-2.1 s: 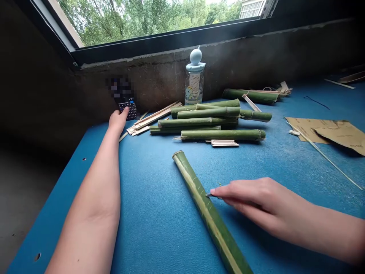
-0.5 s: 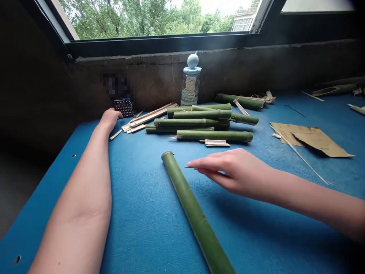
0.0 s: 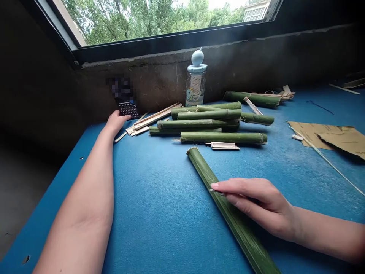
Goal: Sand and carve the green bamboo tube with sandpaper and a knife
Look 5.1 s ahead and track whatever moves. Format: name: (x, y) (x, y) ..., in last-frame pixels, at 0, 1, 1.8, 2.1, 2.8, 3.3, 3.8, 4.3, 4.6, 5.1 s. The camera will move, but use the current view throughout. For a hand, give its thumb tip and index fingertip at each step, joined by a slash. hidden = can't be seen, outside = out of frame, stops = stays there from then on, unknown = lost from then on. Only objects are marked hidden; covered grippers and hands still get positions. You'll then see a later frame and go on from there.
slim carving knife with wooden handle: (222, 193) (220, 187) (220, 187) (220, 186) (219, 173) (216, 177) stops
left hand: (130, 114)/(126, 111) (128, 112)/(123, 109) (129, 113)/(127, 113) (129, 114)/(127, 112) (124, 111)/(124, 113) (124, 108)/(124, 113) (128, 116)/(125, 114) (128, 114)/(126, 114) unknown
right hand: (230, 198)/(209, 190) (226, 191)/(208, 185) (226, 191)/(209, 185) (226, 190)/(208, 185) (225, 178)/(208, 172) stops

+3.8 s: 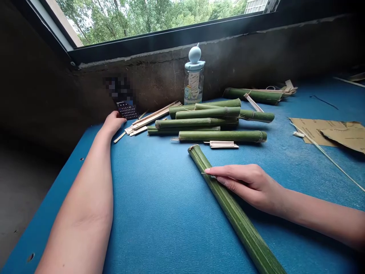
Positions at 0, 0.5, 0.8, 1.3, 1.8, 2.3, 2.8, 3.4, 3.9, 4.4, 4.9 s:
slim carving knife with wooden handle: (214, 177) (214, 176) (214, 175) (214, 176) (214, 176) (214, 176) (214, 176) (213, 176) (213, 177) (212, 175) (224, 149)

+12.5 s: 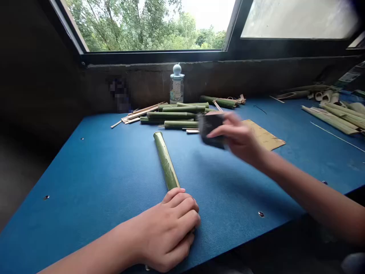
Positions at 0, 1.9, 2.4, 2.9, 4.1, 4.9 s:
green bamboo tube with a shaved stripe: (172, 179) (165, 182) (167, 179) (170, 187) (192, 170) (179, 176)
slim carving knife with wooden handle: hidden (212, 134) (212, 134) (212, 134) (212, 134) (222, 136)
curled tan sandpaper sheet with dark face: (213, 130) (146, 148) (182, 118) (244, 127) (225, 132) (229, 137)
left hand: (192, 235)/(195, 234) (185, 225)/(187, 227) (186, 236)/(192, 230) (177, 131)/(176, 127) (215, 215)/(217, 204) (201, 231)/(197, 213)
right hand: (221, 133)/(210, 139) (165, 150)/(149, 153) (206, 130)/(185, 119) (247, 133)/(235, 131) (232, 140)/(228, 139) (231, 132)/(225, 134)

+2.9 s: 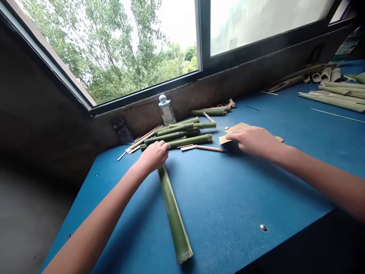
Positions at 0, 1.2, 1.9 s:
green bamboo tube with a shaved stripe: (173, 209) (184, 192) (174, 200)
curled tan sandpaper sheet with dark face: (234, 135) (216, 144) (213, 152)
left hand: (171, 153)/(170, 149) (209, 237)/(212, 224) (199, 256)/(195, 236)
right hand: (238, 141)/(227, 140) (224, 151)/(222, 149) (212, 149)/(210, 149)

